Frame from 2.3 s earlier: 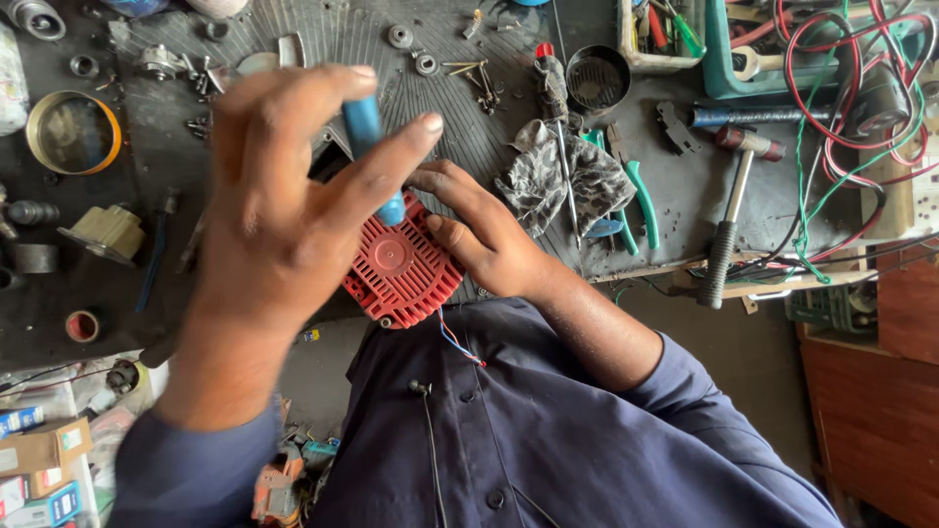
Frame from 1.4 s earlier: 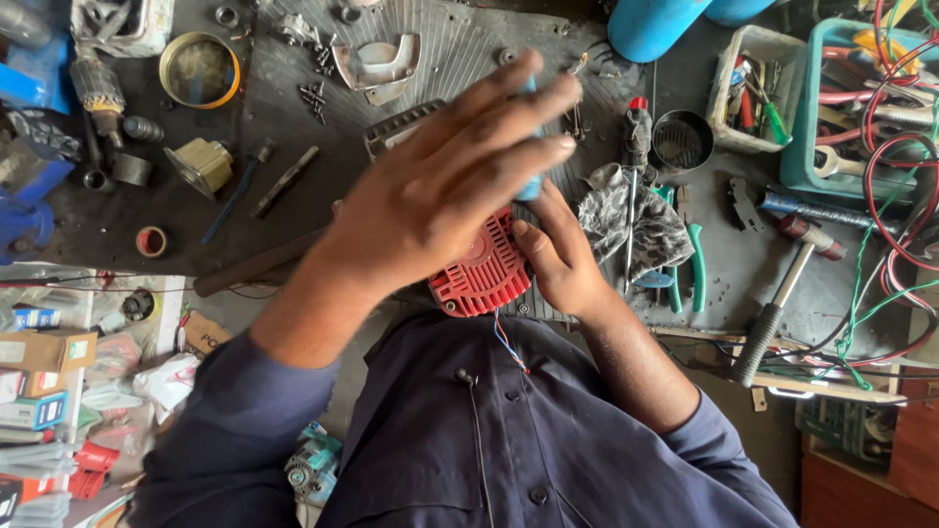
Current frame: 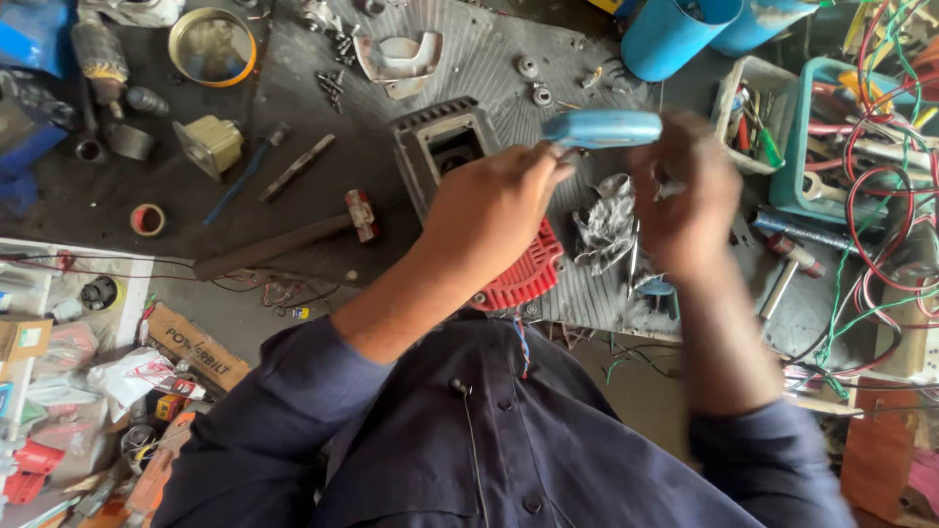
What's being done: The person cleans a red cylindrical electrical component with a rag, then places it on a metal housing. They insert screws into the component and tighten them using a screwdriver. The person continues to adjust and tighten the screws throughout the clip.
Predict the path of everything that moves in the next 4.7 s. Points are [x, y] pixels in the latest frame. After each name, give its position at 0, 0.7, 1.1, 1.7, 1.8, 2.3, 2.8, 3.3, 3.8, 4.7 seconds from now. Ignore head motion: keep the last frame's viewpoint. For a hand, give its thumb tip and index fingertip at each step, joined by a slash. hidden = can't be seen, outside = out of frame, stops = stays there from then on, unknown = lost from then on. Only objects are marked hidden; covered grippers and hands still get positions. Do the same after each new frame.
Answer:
blue T-handle screwdriver: [599, 131] [612, 137] [617, 147] [608, 158] [607, 170] [597, 159] [573, 161] [558, 157] [542, 169] [539, 129]
left hand: [567, 175]/[552, 154] [532, 188]/[527, 177] [533, 190]/[526, 187] [531, 192]/[520, 194] [531, 191]/[520, 193] [529, 193]/[526, 170] [526, 191]/[532, 167] [531, 188]/[527, 156] [526, 190]/[525, 152] [533, 181]/[528, 162]
right hand: [633, 141]/[642, 112] [601, 105]/[657, 103] [627, 124]/[682, 150] [598, 156]/[673, 193] [599, 154]/[667, 194] [577, 149]/[645, 191] [552, 175]/[640, 197] [557, 166]/[559, 134] [545, 197]/[558, 151] [535, 156]/[600, 133]

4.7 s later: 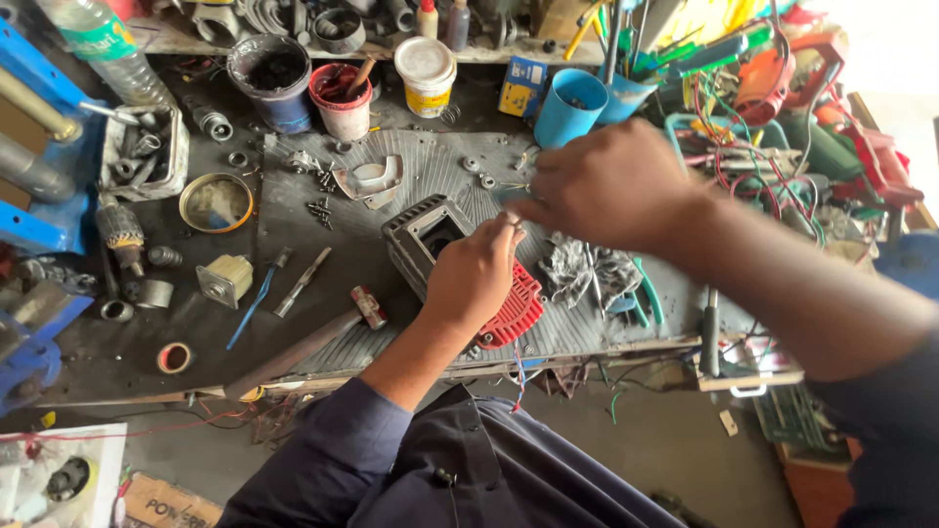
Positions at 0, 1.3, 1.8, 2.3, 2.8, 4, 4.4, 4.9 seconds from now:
blue T-handle screwdriver: [516, 199] [515, 206] [531, 206] [530, 213] [520, 212] [522, 204] [556, 208] [520, 204]
left hand: [518, 235]/[511, 224] [553, 251]/[499, 191] [521, 214]/[516, 201] [523, 235]/[546, 192] [546, 213]/[557, 185] [545, 198]/[542, 175] [532, 219]/[545, 190] [534, 186]/[547, 161]
right hand: [524, 213]/[557, 192] [531, 236]/[522, 224] [505, 326]/[508, 236] [511, 322]/[513, 236] [510, 319]/[513, 233] [514, 314]/[512, 235] stops

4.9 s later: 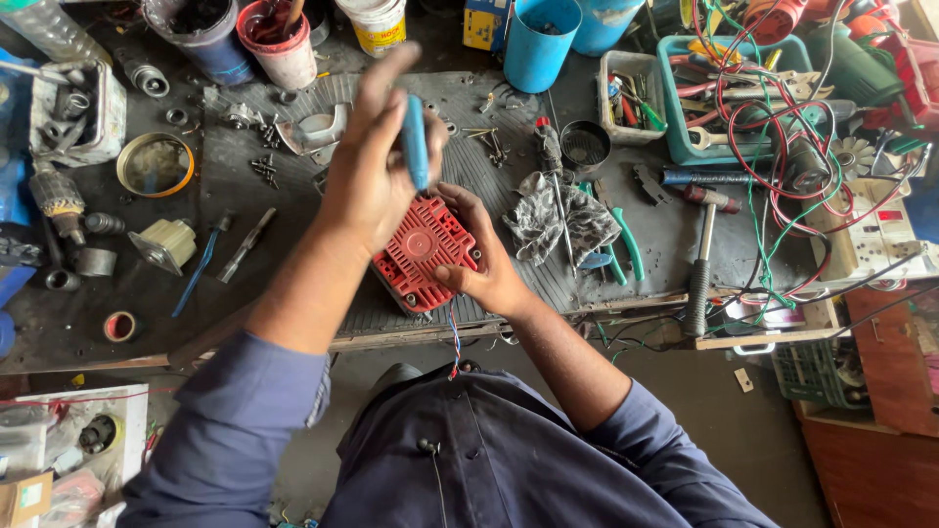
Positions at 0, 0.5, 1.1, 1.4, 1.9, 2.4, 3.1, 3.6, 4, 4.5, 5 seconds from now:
blue T-handle screwdriver: [417, 144] [439, 119] [426, 124] [422, 145] [429, 142] [429, 124] [431, 149] [402, 132] [423, 158] [410, 162] [401, 153]
red finned motor with metal housing: [420, 246] [422, 244] [420, 245] [420, 246] [436, 247] [419, 246] [414, 244] [414, 253] [392, 260] [315, 248] [338, 245]
left hand: [425, 119]/[450, 88] [454, 166]/[466, 127] [447, 174]/[457, 128] [453, 114]/[474, 80] [450, 159]/[429, 101] [446, 183]/[452, 141] [426, 171]/[444, 140] [434, 173]/[421, 117] [397, 145]/[420, 106] [344, 213]/[370, 165] [377, 315]/[376, 188]
right hand: [439, 273]/[444, 188] [439, 272]/[447, 191] [439, 273]/[449, 191] [438, 273]/[447, 192] [439, 274]/[450, 192] [438, 274]/[449, 192] [440, 275]/[452, 195] [435, 277]/[453, 194] [434, 277]/[448, 196] [411, 200]/[408, 106] [380, 165]/[422, 129]

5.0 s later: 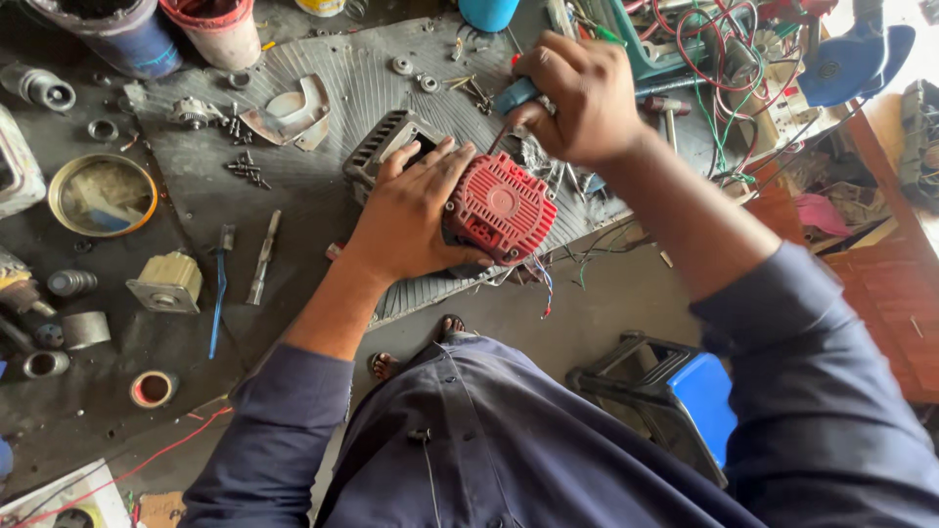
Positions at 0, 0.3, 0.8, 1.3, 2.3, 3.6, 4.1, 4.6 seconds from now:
blue T-handle screwdriver: [515, 100] [515, 84] [510, 96] [514, 51] [551, 103] hidden hidden [520, 130]
red finned motor with metal housing: [490, 201] [491, 203] [494, 197] [507, 168] [501, 181] [493, 202] stops
left hand: [492, 266]/[467, 144] [491, 267]/[462, 143] [522, 265]/[438, 179] [523, 203]/[464, 150] [541, 219]/[479, 165] [462, 224]/[455, 184] [452, 196]/[434, 196] [443, 201]/[437, 195]
right hand: [501, 115]/[528, 71] [490, 84]/[541, 94] [517, 133]/[492, 42] [544, 74]/[495, 69] [512, 103]/[536, 77] unknown

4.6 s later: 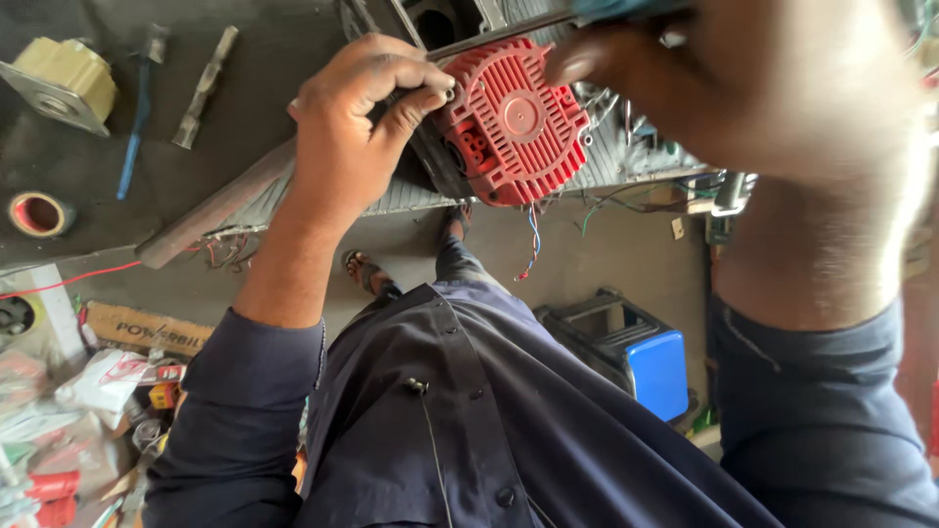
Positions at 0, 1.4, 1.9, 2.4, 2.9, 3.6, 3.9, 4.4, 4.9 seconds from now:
blue T-handle screwdriver: [594, 9] [494, 34] [463, 14] [508, 62] [481, 24] [472, 30] [434, 24] [420, 34] [317, 47]
red finned motor with metal housing: [509, 114] [513, 141] [483, 147] [480, 156] [480, 156] [477, 154] [476, 141] [459, 144] [477, 137]
left hand: [444, 91]/[436, 79] [515, 108]/[479, 26] [427, 39]/[417, 40] [497, 67]/[460, 64] [505, 87]/[452, 43] [515, 66]/[458, 31] [487, 50]/[474, 33] [482, 52]/[470, 59] [378, 147]/[367, 119]
right hand: [589, 75]/[632, 3] [506, 96]/[496, 67] [458, 98]/[470, 80] [451, 96]/[460, 74] [449, 93]/[461, 66] [448, 91]/[457, 47] [456, 99]/[463, 57] [434, 105]/[454, 76] [528, 206]/[576, 171]

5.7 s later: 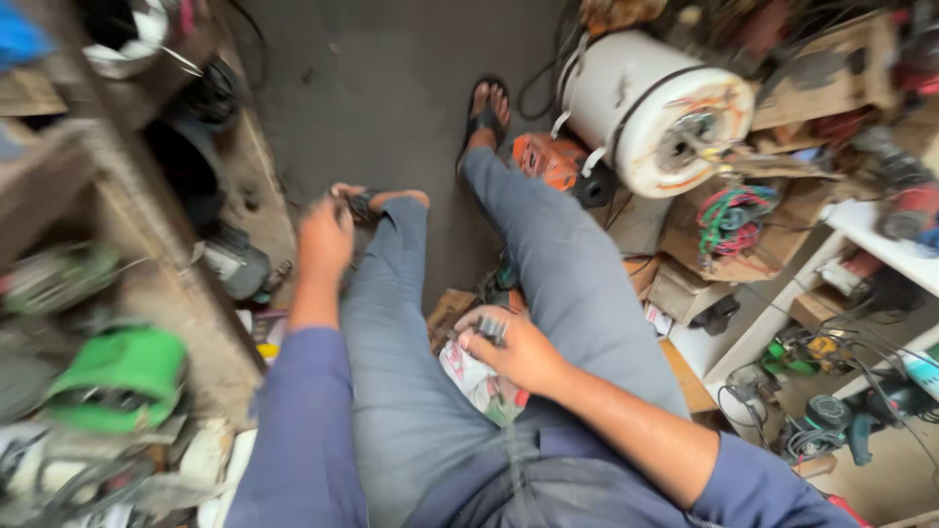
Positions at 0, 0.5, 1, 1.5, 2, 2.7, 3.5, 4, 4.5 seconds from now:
left hand: [351, 200]/[343, 188] [321, 47]/[300, 22] [421, 173]/[418, 171] [466, 465]/[466, 452] unknown
right hand: [465, 342]/[463, 330] [470, 365]/[473, 341] [463, 298]/[468, 282] outside unknown

